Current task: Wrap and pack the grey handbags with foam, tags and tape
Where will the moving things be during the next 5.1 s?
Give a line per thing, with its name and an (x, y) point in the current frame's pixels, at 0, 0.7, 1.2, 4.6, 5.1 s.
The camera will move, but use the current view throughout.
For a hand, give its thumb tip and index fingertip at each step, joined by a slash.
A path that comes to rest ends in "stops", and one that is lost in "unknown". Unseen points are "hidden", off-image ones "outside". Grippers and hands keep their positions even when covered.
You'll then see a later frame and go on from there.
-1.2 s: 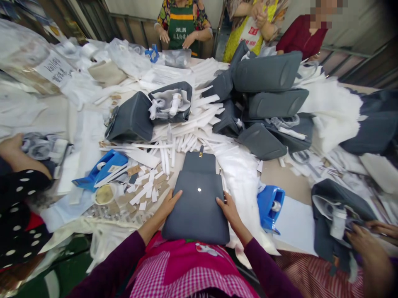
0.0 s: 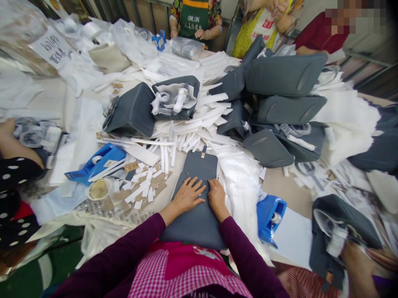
grey flap handbag: (195, 207) (197, 207) (195, 207) (192, 197) (194, 196)
translucent white tissue sheet: (293, 237) (293, 237) (293, 237) (302, 236) (300, 235)
right hand: (213, 187)/(208, 181) (193, 175)/(186, 175) (197, 175)/(194, 177) (287, 232)/(289, 230) (312, 244)/(307, 242)

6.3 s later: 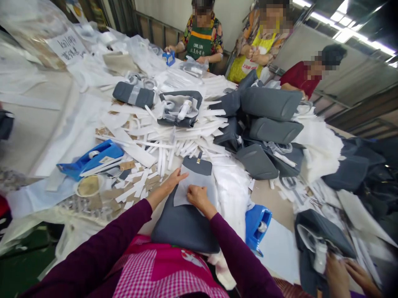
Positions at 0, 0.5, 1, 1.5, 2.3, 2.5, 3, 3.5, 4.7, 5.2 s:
translucent white tissue sheet: (194, 188) (192, 193) (193, 195) (195, 196) (194, 198) (194, 198) stops
left hand: (187, 175)/(188, 173) (183, 181)/(184, 170) (189, 181)/(194, 179) (192, 183)/(191, 180) (195, 182)/(190, 179) (195, 182)/(190, 180) (195, 182)/(190, 181) (191, 180)/(190, 178) (196, 195)/(197, 185) (196, 196)/(197, 185)
right hand: (190, 194)/(188, 195) (189, 190)/(190, 180) (189, 191)/(191, 181) (195, 190)/(201, 186) (196, 189)/(201, 184) (196, 189)/(202, 185) (198, 189)/(202, 185) (205, 186)/(202, 185) (204, 179)/(203, 170) (201, 165)/(201, 165)

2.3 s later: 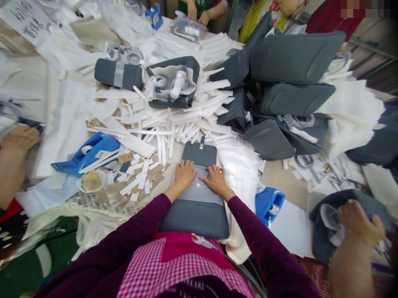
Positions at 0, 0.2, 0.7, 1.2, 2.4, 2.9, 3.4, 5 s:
grey flap handbag: (197, 195) (197, 195) (197, 195) (197, 195) (198, 192) (198, 197) (195, 205) (197, 207)
translucent white tissue sheet: (198, 185) (198, 186) (200, 186) (199, 186) (198, 188) (200, 189) (193, 195) (198, 197)
left hand: (198, 170)/(193, 167) (198, 170)/(193, 168) (198, 169)/(193, 168) (194, 168)/(193, 166) (201, 183)/(201, 173) (201, 184)/(201, 173) (195, 187)/(195, 175) (186, 194)/(179, 173)
right hand: (200, 177)/(206, 171) (200, 177)/(206, 171) (202, 177)/(206, 171) (210, 172)/(207, 172) (209, 165)/(206, 156) (204, 151)/(203, 150) (209, 186)/(203, 184) (200, 191)/(198, 192)

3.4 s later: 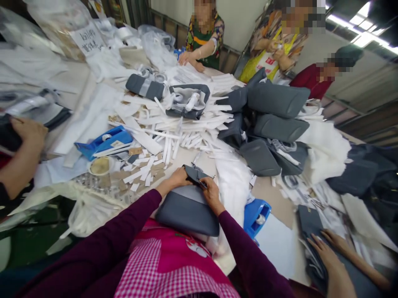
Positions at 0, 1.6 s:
left hand: (192, 186)/(193, 176) (184, 189)/(180, 172)
right hand: (205, 186)/(200, 184) (195, 190)/(194, 192)

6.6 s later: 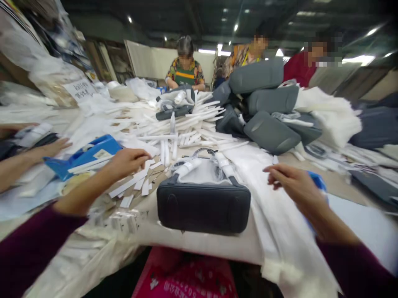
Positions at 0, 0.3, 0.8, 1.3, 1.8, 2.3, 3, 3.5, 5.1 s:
grey flap handbag: (204, 195) (204, 195) (205, 198) (205, 197) (201, 200) (194, 202) (197, 201) (198, 195) (198, 200)
left hand: (151, 159)/(152, 165) (175, 162)/(171, 167) (181, 164)/(181, 163) (187, 159)/(185, 159) (183, 160)/(181, 159) (171, 180)/(172, 173) (172, 176)/(172, 170) (172, 170)/(173, 168) (155, 182)/(171, 177)
right hand: (267, 178)/(265, 179) (230, 169)/(229, 166) (223, 166)/(225, 164) (223, 165)/(225, 166) (177, 186)/(169, 186) (181, 190)/(164, 187) (185, 195)/(172, 188) (248, 176)/(240, 175) (229, 203)/(245, 182)

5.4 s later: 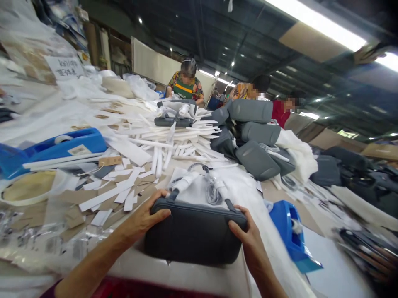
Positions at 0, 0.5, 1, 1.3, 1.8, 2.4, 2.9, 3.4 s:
grey flap handbag: (197, 219) (199, 220) (195, 221) (197, 224) (196, 220) (199, 222) (196, 213) (194, 210)
left hand: (170, 209)/(169, 200) (177, 200)/(169, 200) (177, 200)/(173, 200) (179, 194)/(171, 187) (180, 185)/(176, 185) (195, 177)/(201, 168) (204, 184)/(208, 184) (229, 182)/(228, 180)
right hand: (230, 220)/(233, 207) (227, 214)/(233, 205) (219, 217)/(208, 203) (192, 217)/(186, 201) (193, 217)/(186, 202) (192, 217)/(186, 203) (216, 188)/(225, 175) unknown

